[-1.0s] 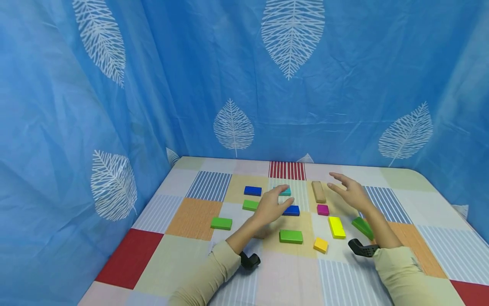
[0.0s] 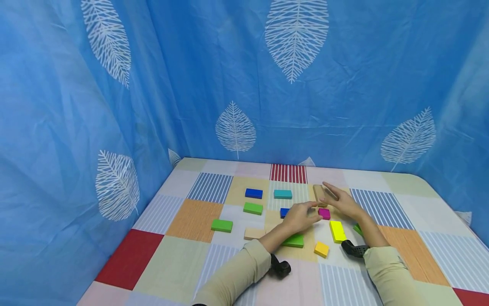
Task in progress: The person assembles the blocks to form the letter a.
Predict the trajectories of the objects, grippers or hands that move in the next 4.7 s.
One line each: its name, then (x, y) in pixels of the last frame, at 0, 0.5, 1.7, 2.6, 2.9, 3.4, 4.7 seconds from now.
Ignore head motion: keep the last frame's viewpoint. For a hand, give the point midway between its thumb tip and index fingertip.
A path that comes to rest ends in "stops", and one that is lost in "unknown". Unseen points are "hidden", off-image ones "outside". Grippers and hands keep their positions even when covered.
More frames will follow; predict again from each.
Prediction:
small magenta block: (325, 213) (325, 213) (313, 215) stops
left hand: (323, 211) (325, 213) (313, 214) stops

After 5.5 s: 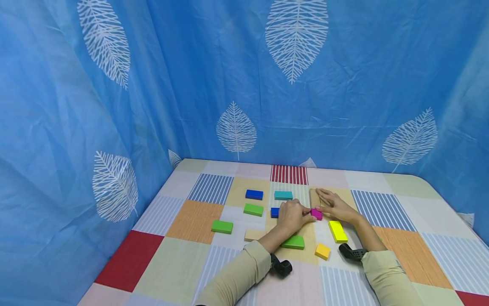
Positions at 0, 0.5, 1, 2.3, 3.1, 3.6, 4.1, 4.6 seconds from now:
long yellow block: (338, 231) (338, 231) (338, 231) (317, 229) (319, 226) stops
left hand: (316, 214) (318, 211) (343, 227) (320, 230) (319, 226) (320, 225) (320, 225) (314, 223)

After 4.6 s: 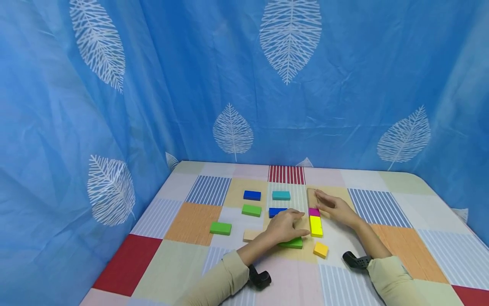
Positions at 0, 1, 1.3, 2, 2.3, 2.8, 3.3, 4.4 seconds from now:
dark blue block: (277, 212) (279, 212) (286, 214) (299, 212) stops
left hand: (310, 224) (280, 213) (287, 214) (300, 211) (301, 211) (302, 211) (291, 192) (288, 192)
right hand: (318, 199) (316, 211) stops

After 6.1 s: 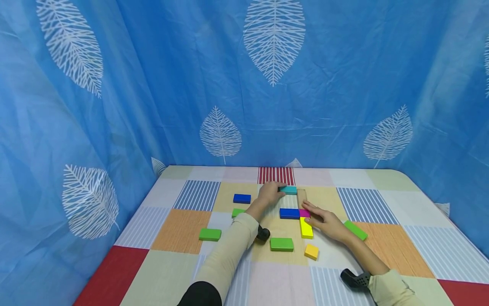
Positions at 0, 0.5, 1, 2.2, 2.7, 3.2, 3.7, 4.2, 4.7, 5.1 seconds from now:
dark blue block: (242, 198) (242, 198) (242, 198) (242, 198) (242, 197) (262, 182) (269, 189) stops
left hand: (288, 189) (288, 189) (284, 187) (242, 197) (242, 197) (262, 183) (270, 189) stops

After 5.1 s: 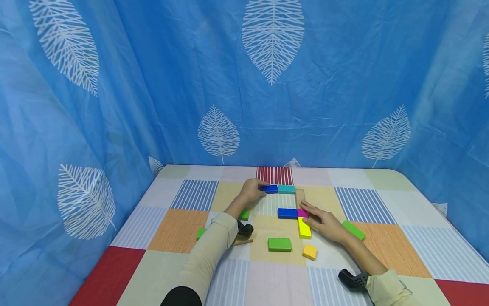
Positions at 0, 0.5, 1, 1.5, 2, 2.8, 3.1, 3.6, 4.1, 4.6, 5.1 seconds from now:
green block: (244, 215) (244, 215) (244, 215) (244, 215) (239, 214) (259, 211) (266, 212) stops
left hand: (270, 189) (270, 180) (255, 191) (248, 208) (242, 216) (260, 212) (268, 212) (270, 214) (271, 214) (274, 212) (283, 232)

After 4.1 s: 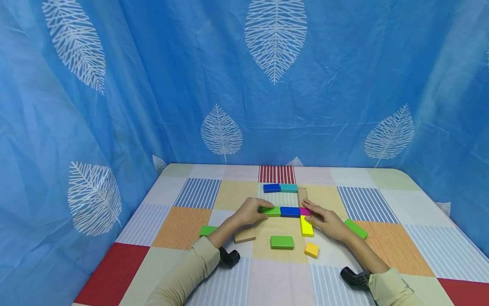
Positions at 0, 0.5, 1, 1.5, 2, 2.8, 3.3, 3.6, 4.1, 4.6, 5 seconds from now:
green block: (282, 242) (282, 242) (282, 242) (284, 247) (289, 265) stops
plain wooden block: (244, 235) (244, 235) (244, 235) (244, 235) (244, 235) (244, 235) (243, 235) (245, 235) (253, 219) stops
left hand: (273, 213) (277, 210) (285, 230) (287, 248) (291, 263) (249, 240) (247, 240) (249, 238) (259, 219) stops

